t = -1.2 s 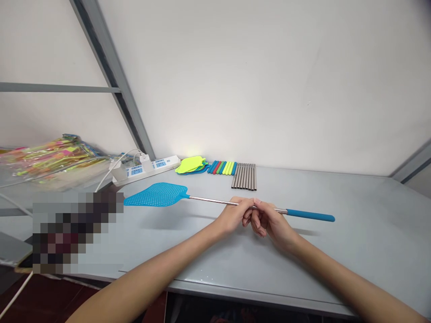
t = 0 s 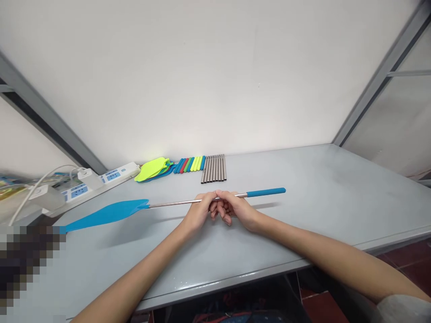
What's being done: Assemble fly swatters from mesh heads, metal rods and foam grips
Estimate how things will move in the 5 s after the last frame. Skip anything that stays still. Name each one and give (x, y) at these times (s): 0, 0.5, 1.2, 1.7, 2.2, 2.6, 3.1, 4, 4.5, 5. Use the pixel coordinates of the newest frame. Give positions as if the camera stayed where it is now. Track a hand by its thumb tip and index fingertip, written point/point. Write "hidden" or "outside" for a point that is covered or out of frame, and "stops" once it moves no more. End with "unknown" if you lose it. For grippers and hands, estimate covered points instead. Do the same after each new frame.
left hand: (217, 193)/(214, 213) (216, 193)/(213, 213) (216, 193)/(215, 215) (217, 194)/(216, 215) (216, 195)/(218, 216) (216, 195)/(219, 215) (216, 193)/(216, 214) (216, 193)/(216, 214) (216, 193)/(216, 215) (216, 193)/(223, 213)

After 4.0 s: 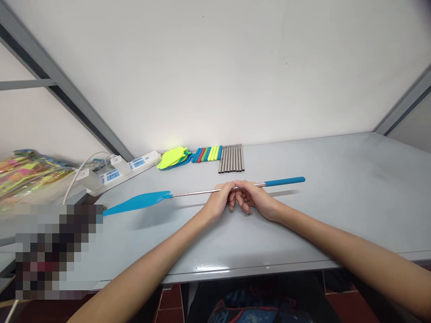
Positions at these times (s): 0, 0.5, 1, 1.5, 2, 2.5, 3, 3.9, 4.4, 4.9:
blue fly swatter with metal rod: (209, 191) (207, 192) (206, 193) (205, 183) (205, 181) (207, 179) (213, 183) (220, 177) (220, 181) (220, 183)
left hand: (235, 182)/(235, 203) (235, 182)/(235, 204) (235, 182)/(242, 202) (236, 176)/(226, 188) (233, 174)/(223, 185) (230, 172)/(219, 183) (226, 171)/(228, 192) (240, 186)/(244, 180) (238, 184)/(242, 183) (240, 184)/(240, 186)
right hand: (236, 182)/(243, 205) (236, 182)/(237, 205) (237, 182)/(246, 203) (240, 174)/(255, 188) (243, 172)/(260, 184) (247, 170)/(264, 181) (247, 172)/(260, 186) (248, 173)/(254, 187) stops

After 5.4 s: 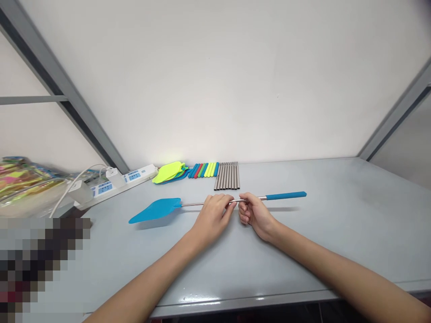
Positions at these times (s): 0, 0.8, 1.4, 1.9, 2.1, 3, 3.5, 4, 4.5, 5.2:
blue fly swatter with metal rod: (216, 203) (211, 205) (209, 209) (208, 208) (210, 197) (208, 196) (209, 191) (211, 189) (212, 190) (222, 193)
left hand: (235, 204)/(236, 206) (232, 210)/(236, 204) (231, 211)/(234, 205) (235, 206)/(229, 209) (237, 197)/(224, 199) (230, 200)/(212, 201) (225, 197)/(209, 197) (222, 194)/(207, 194) (219, 195)/(204, 195) (227, 196)/(220, 198)
right hand: (242, 195)/(247, 210) (239, 202)/(246, 221) (238, 198)/(243, 217) (241, 195)/(246, 213) (241, 188)/(251, 202) (245, 193)/(257, 204) (248, 190)/(260, 202) (251, 189)/(263, 199) (252, 188)/(265, 198) (255, 190)/(266, 202)

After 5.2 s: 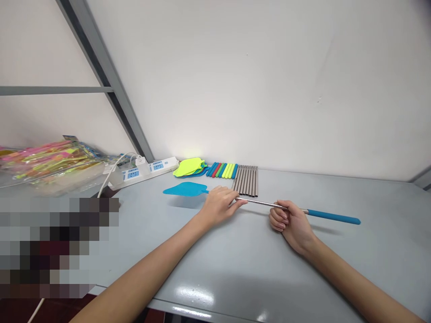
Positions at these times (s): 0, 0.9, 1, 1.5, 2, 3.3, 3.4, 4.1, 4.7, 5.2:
blue fly swatter with metal rod: (240, 198) (246, 197) (246, 197) (243, 199) (232, 206) (228, 209) (228, 209) (232, 209) (231, 208) (230, 206)
left hand: (246, 203)/(237, 203) (239, 198)/(233, 198) (239, 198)/(234, 198) (242, 201)/(239, 199) (260, 218)/(260, 213) (258, 217)/(251, 218) (259, 216)/(252, 218) (258, 213)/(240, 220) (257, 213)/(241, 217) (256, 212)/(244, 213)
right hand: (278, 202)/(288, 218) (282, 199)/(293, 216) (282, 199)/(293, 216) (279, 201)/(289, 217) (268, 206)/(274, 225) (265, 206)/(272, 228) (266, 206)/(272, 228) (265, 207)/(271, 226) (265, 207)/(272, 226) (268, 206)/(274, 223)

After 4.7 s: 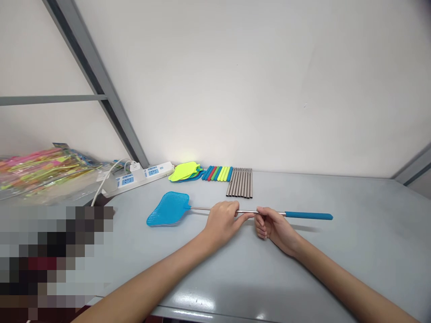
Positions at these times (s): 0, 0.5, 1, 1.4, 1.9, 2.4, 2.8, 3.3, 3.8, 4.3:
blue fly swatter with metal rod: (226, 210) (226, 208) (230, 201) (230, 202) (231, 204) (234, 203) (233, 203) (233, 201) (232, 203) (226, 209)
left hand: (252, 214)/(236, 218) (250, 213)/(240, 215) (244, 206)/(240, 207) (242, 207)/(248, 203) (245, 209)/(247, 206) (244, 209)/(249, 204) (244, 207)/(248, 204) (244, 206)/(248, 203) (247, 210)/(247, 205) (246, 217)/(259, 210)
right hand: (259, 208)/(266, 225) (262, 207)/(268, 223) (267, 203)/(273, 218) (267, 203)/(273, 218) (267, 203)/(273, 220) (267, 202)/(274, 220) (271, 197)/(275, 220) (271, 198)/(276, 220) (269, 200)/(274, 221) (262, 206)/(264, 227)

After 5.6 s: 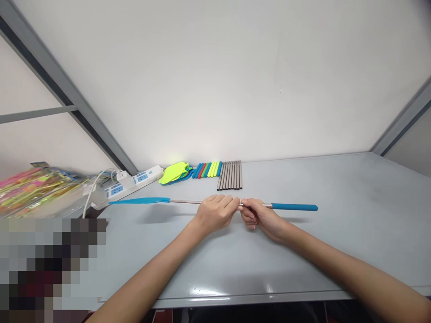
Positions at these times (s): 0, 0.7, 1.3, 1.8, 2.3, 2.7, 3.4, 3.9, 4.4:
blue fly swatter with metal rod: (210, 204) (207, 197) (204, 195) (206, 198) (205, 201) stops
left hand: (236, 206)/(234, 206) (232, 204)/(223, 202) (223, 200)/(214, 199) (220, 200)/(212, 201) (232, 205)/(222, 204) (238, 208)/(232, 208) stops
right hand: (243, 202)/(255, 216) (241, 201)/(256, 214) (244, 198)/(259, 211) (247, 198)/(263, 211) (250, 198)/(262, 216) (248, 200)/(258, 219) stops

